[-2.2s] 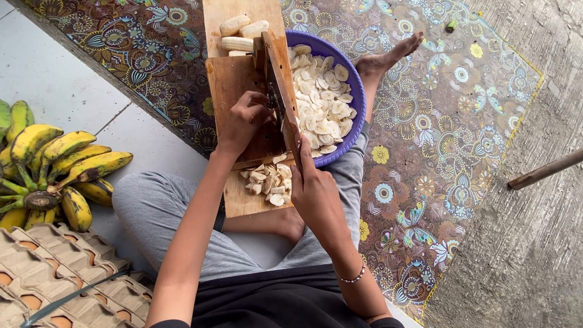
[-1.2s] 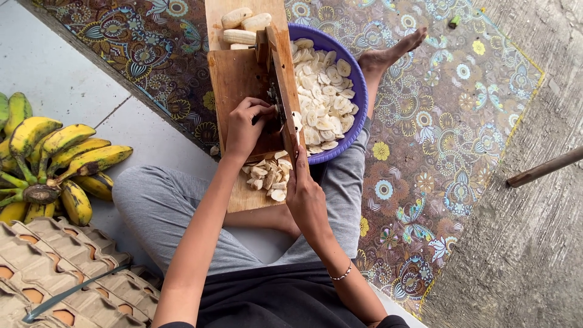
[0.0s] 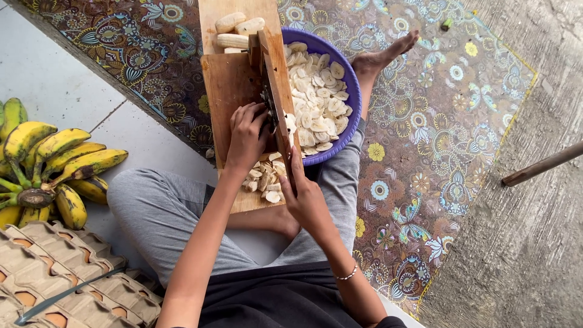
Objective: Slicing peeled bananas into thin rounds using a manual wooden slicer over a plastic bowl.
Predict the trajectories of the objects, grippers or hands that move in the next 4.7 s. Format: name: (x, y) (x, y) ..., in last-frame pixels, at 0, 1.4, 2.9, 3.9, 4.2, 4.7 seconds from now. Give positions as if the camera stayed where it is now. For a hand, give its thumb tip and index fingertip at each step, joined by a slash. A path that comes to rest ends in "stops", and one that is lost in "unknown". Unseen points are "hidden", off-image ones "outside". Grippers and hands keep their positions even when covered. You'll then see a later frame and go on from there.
wooden slicer lever with blade: (279, 105) (276, 116) (276, 116) (276, 116) (278, 114) (274, 118)
left hand: (268, 125)/(267, 114) (275, 175)/(276, 158) (256, 175)/(257, 165) (265, 170)/(269, 164) (306, 188)/(305, 180) (303, 192)/(301, 185)
right hand: (281, 178)/(291, 144) (289, 160)/(286, 146) (270, 132)/(265, 116) (309, 110)/(309, 96) (283, 134)/(274, 128) (290, 134)/(288, 126)

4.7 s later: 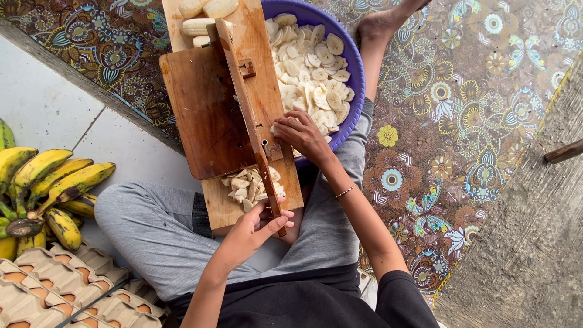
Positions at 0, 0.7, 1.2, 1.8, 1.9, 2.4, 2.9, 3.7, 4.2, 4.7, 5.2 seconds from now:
left hand: (285, 217)/(287, 203) (190, 191)/(192, 175) (183, 178)/(184, 167) (190, 177)/(193, 165) (188, 178)/(192, 165) (189, 178)/(193, 166) (190, 177)/(193, 166) (194, 173)/(198, 163) stops
right hand: (278, 136)/(275, 126) (297, 92)/(321, 68) (291, 82)/(308, 62) (288, 69)/(303, 50) (293, 69)/(303, 53) (309, 74)/(310, 60) (307, 68)/(312, 57) (275, 63)/(282, 40) stops

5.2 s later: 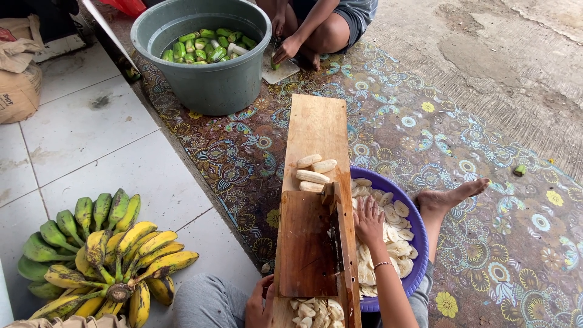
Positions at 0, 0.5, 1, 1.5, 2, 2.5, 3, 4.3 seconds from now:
left hand: (272, 286)/(274, 276) (272, 285)/(274, 276) (272, 286)/(273, 277) (271, 285)/(273, 276) (271, 285)/(273, 276) (272, 286)/(274, 276) (270, 287)/(273, 278) (316, 192)/(325, 166)
right hand: (353, 213)/(362, 197) (354, 212)/(360, 197) (353, 212)/(360, 197) (354, 212)/(360, 196) (354, 212)/(360, 196) (354, 212)/(359, 197) (358, 217)/(361, 203) (396, 210)/(388, 211)

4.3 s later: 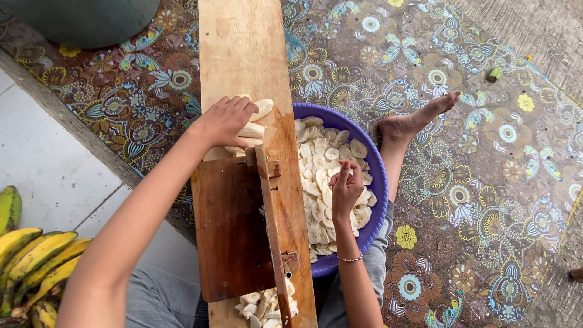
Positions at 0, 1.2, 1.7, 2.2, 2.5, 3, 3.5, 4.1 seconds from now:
wooden slicer lever with blade: (273, 235) (273, 235) (273, 235) (273, 235) (273, 235) (279, 234) (278, 218) (281, 226)
peeled banana: (240, 101) (239, 97) (194, 68) (206, 227) (230, 230) (247, 236) (250, 237) (253, 248)
left hand: (248, 149)/(255, 112) (244, 100)/(240, 92) (182, 70)/(186, 62) (180, 253)/(195, 228) (236, 267)/(215, 228) (238, 261)/(234, 238) (245, 264)/(236, 248) (227, 272)/(252, 250)
right hand: (348, 163)/(340, 164) (304, 169)/(317, 149) (299, 163)/(313, 141) (330, 168)/(332, 154) (289, 247)/(296, 219) outside/(287, 299) outside/(287, 307) outside/(287, 309)

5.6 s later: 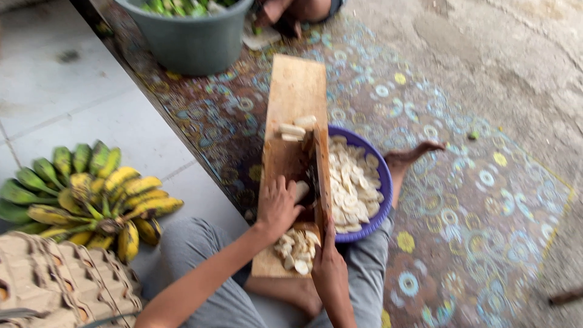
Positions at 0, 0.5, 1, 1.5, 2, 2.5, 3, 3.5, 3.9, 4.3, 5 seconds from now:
wooden slicer lever with blade: (323, 187) (324, 180) (322, 180) (326, 170) (323, 176) (327, 167) (323, 175) (327, 168) (323, 175) (326, 169) (323, 175)
left hand: (300, 208)/(291, 186) (307, 195)/(300, 186) (306, 196)/(302, 185) (306, 196)/(304, 184) (308, 203)/(305, 185) (307, 206)/(305, 185) (306, 204)/(306, 185) (305, 205)/(306, 185) (305, 205)/(307, 184) stops
right hand: (317, 247)/(332, 216) (321, 250)/(333, 221) (321, 246)/(333, 215) (331, 228)/(344, 199) (319, 244)/(330, 219) (332, 223)/(344, 194) (317, 243)/(330, 219) (331, 226)/(344, 198) (320, 240)/(334, 216) (328, 228)/(340, 202) (318, 243)/(330, 218)

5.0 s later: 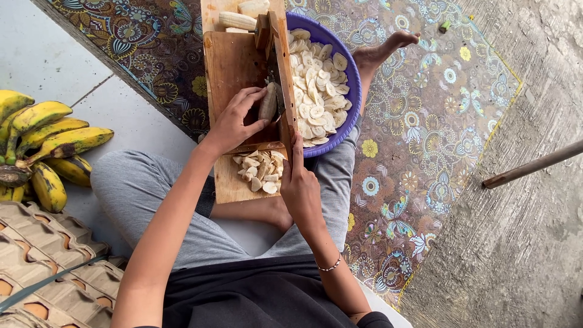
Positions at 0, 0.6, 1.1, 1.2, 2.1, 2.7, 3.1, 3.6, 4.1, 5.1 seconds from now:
right hand: (285, 164)/(297, 135) (296, 145)/(306, 111) (285, 164)/(297, 135) (286, 164)/(297, 135) (284, 163)/(296, 134) (293, 153)/(303, 125) (285, 162)/(296, 134) (293, 153)/(302, 121) (285, 162)/(295, 129) (291, 157)/(300, 127)

